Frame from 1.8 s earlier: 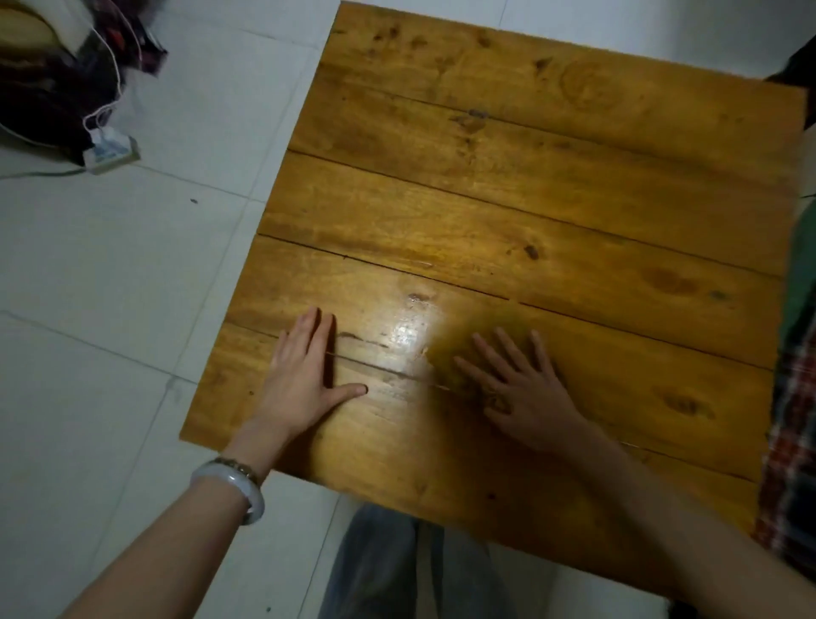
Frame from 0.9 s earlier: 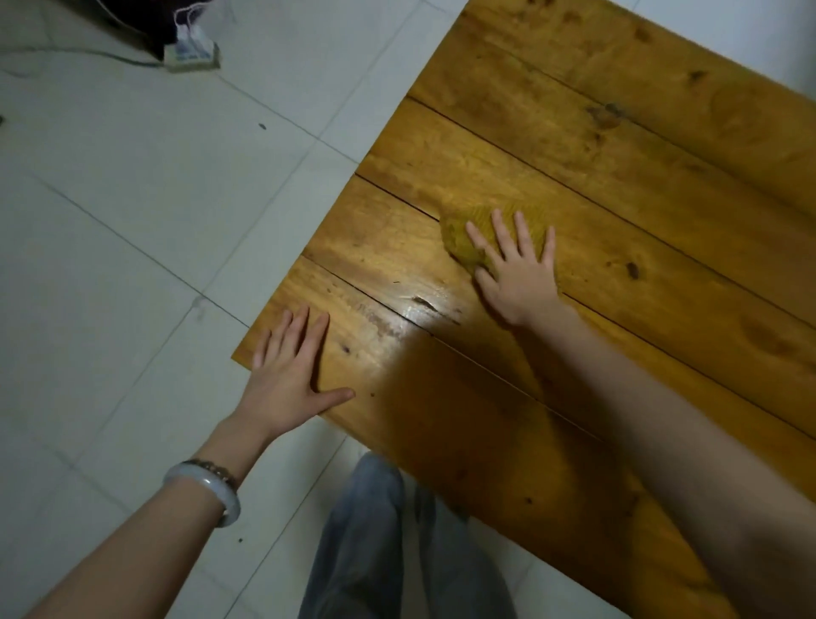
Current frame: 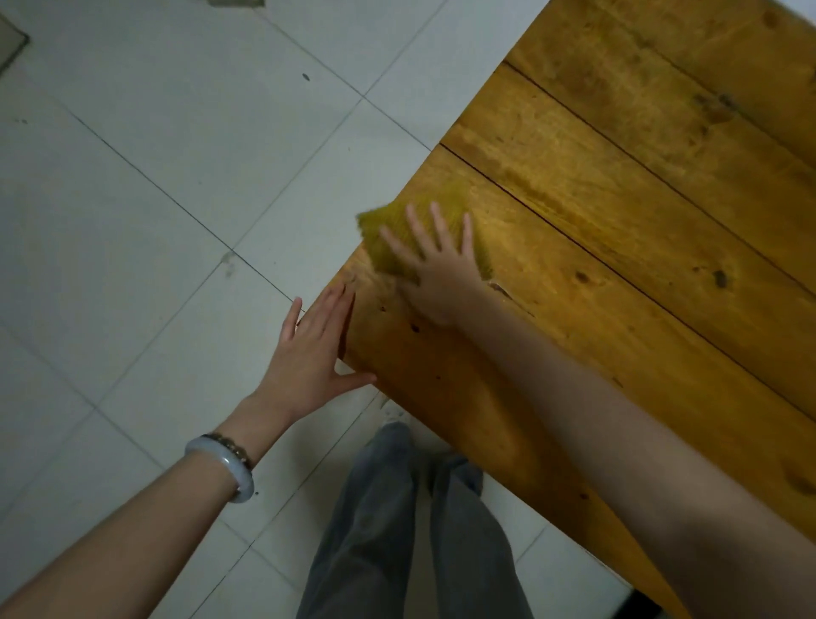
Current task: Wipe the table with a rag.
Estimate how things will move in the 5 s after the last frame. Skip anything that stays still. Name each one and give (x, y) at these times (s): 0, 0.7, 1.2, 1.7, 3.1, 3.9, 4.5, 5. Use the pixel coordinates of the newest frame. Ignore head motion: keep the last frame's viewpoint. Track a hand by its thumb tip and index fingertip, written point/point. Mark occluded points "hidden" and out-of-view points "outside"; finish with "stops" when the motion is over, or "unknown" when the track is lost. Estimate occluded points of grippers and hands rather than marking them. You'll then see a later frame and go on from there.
yellow rag: (423, 235) (418, 260) (673, 332) (654, 463) outside outside (702, 314) (602, 166)
left hand: (381, 376)/(349, 286) (373, 342)/(351, 264) (464, 372)/(458, 291) (471, 397)/(477, 299) (649, 473)/(641, 390) (618, 332)/(614, 267) (563, 280)/(568, 226) (530, 258)/(527, 218)
right hand: (389, 277)/(386, 224) (388, 305)/(384, 253) (630, 332)/(655, 294) (610, 487)/(622, 435) (786, 541)/(811, 497) outside (660, 352)/(671, 298) (562, 193)/(565, 150)

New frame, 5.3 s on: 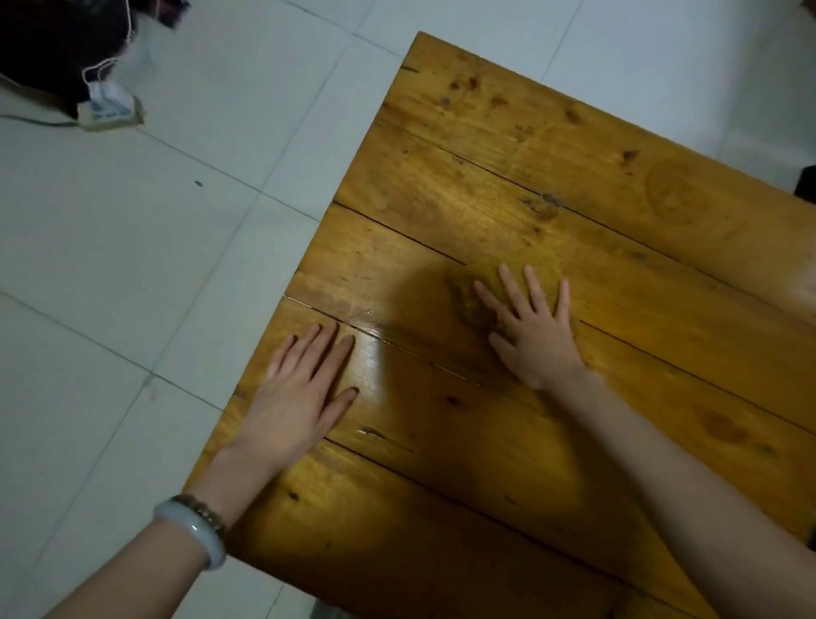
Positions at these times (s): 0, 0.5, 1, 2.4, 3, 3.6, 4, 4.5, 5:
yellow rag: (507, 296) (365, 312) (345, 241) (570, 257) (641, 297) (692, 323) (795, 245) outside (576, 191)
left hand: (356, 388)/(348, 340) (302, 383)/(299, 347) (347, 380)/(336, 326) (478, 345)/(467, 271) (555, 353)/(540, 283) (581, 348)/(568, 276) (577, 348)/(569, 275) (574, 346)/(563, 278) (515, 320)/(487, 249)
right hand: (487, 328)/(483, 278) (359, 366)/(330, 323) (317, 281)/(306, 240) (545, 306)/(530, 256) (608, 338)/(604, 290) (656, 362)/(654, 314) (749, 239)/(775, 207) outside (538, 219)/(541, 179)

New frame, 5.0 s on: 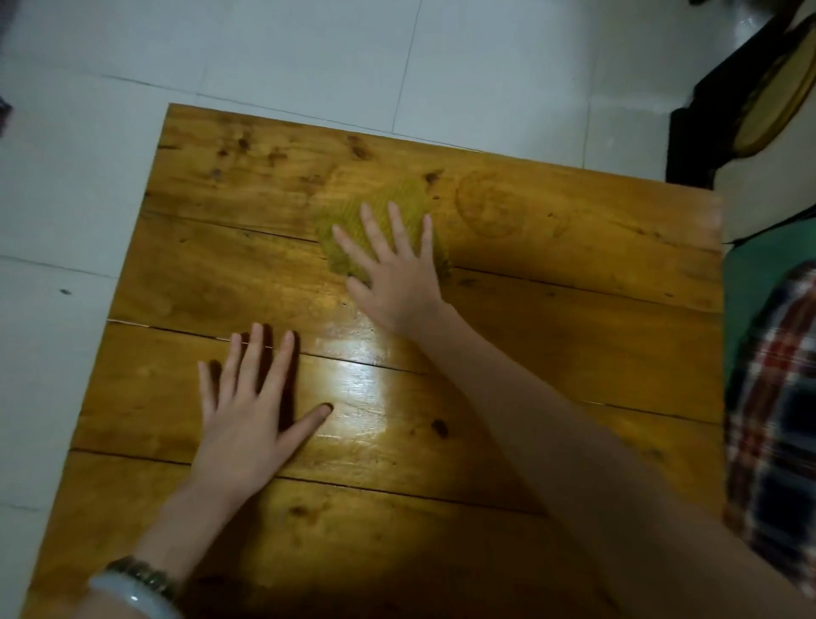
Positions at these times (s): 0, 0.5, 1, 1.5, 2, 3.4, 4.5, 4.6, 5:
yellow rag: (380, 234) (437, 183) (322, 225) (176, 230) (213, 148) (472, 429) (375, 506) (390, 499) (561, 401)
left hand: (330, 406)/(287, 329) (282, 424)/(241, 338) (239, 432)/(206, 347) (238, 430)/(201, 343) (241, 427)/(196, 346) (274, 548)/(282, 483) (331, 479)/(322, 496) (346, 479)/(332, 497) (499, 395)/(504, 392)
right hand: (343, 276)/(342, 229) (393, 196)/(404, 154) (312, 270)/(295, 220) (149, 279)/(133, 233) (173, 168)/(176, 130) (400, 431)/(434, 381) (420, 503)/(423, 503) (431, 495)/(435, 496) (609, 392)/(610, 378)

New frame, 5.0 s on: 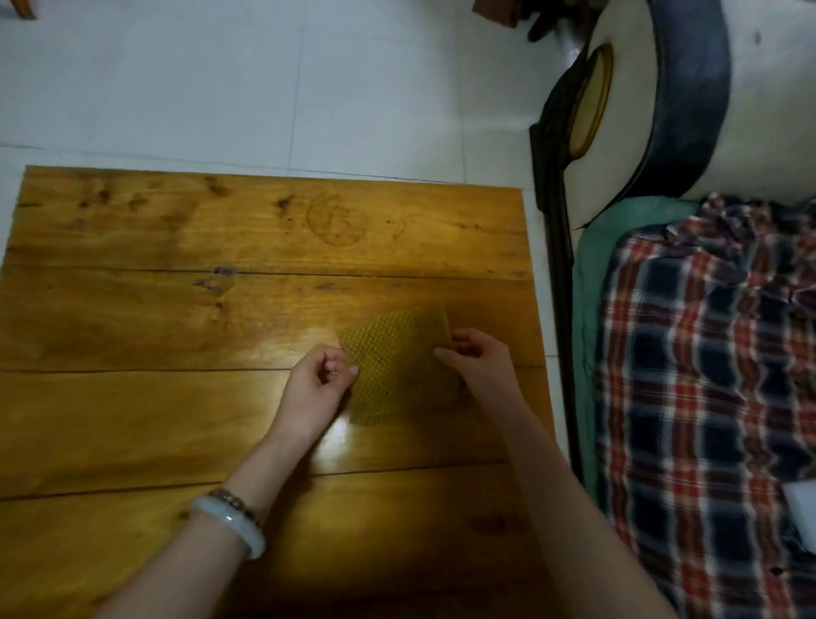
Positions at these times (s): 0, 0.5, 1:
yellow rag: (400, 365) (468, 251) (482, 229)
left hand: (352, 371)/(350, 366) (429, 245)/(430, 234) (451, 213)/(444, 192)
right hand: (436, 351)/(438, 341) (505, 239)/(508, 232) (521, 219)/(528, 212)

